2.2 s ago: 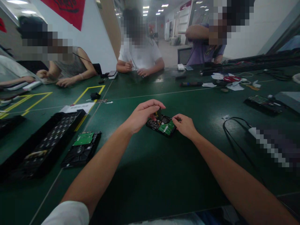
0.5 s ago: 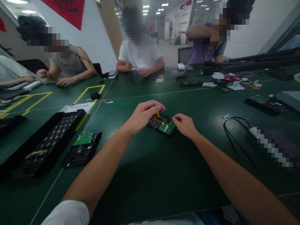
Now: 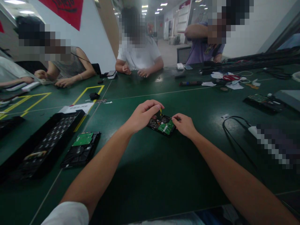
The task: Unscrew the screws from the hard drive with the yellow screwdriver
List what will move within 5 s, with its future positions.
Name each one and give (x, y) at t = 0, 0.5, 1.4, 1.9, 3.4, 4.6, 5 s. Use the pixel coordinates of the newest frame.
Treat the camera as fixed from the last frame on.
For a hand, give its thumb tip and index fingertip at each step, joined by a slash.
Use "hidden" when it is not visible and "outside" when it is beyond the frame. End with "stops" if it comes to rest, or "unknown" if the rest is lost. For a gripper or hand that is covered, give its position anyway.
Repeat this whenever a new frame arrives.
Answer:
left hand: (160, 106)/(163, 109) (162, 107)/(166, 109) (162, 108)/(165, 109) (166, 110)/(164, 112) (163, 106)/(161, 109) stops

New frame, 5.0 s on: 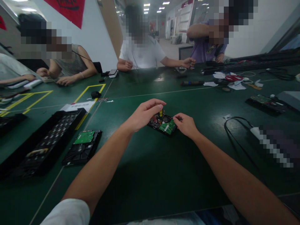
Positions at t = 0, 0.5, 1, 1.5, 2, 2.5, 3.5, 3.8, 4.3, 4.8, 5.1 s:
left hand: (163, 106)/(166, 106) (166, 108)/(167, 113) (163, 103)/(163, 107) (165, 104)/(165, 109) (172, 106)/(173, 108) (165, 103)/(164, 101) (173, 107)/(164, 104) (169, 105)/(164, 103) (163, 104)/(168, 97) (171, 107)/(169, 105) (170, 106)/(164, 102)

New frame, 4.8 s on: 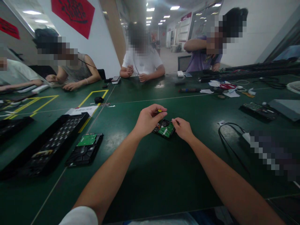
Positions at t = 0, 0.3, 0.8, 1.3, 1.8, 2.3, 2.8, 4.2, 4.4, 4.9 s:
left hand: (166, 113)/(165, 111) (165, 112)/(161, 109) (159, 111)/(165, 109) (170, 116)/(169, 113) (165, 111)/(165, 108) (166, 111)/(165, 111) (165, 112)/(163, 111) (164, 111)/(164, 110) (163, 111)/(166, 112) (168, 112)/(167, 115)

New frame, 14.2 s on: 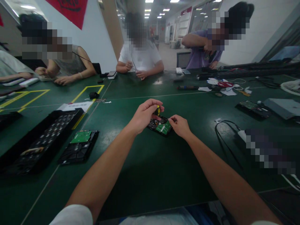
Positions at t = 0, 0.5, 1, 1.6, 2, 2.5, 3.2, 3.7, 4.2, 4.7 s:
small yellow and black screwdriver: (158, 111) (156, 113) (160, 113) (160, 114) (156, 112) (160, 114) (160, 115) (159, 117) (158, 114) (158, 113)
left hand: (159, 105)/(163, 104) (163, 106)/(163, 109) (163, 108)/(163, 107) (161, 108)/(165, 111) (165, 109)/(163, 113) (165, 110)/(163, 111) (163, 107)/(166, 112) (165, 110)/(168, 112) (161, 108)/(163, 110) (160, 107)/(164, 108)

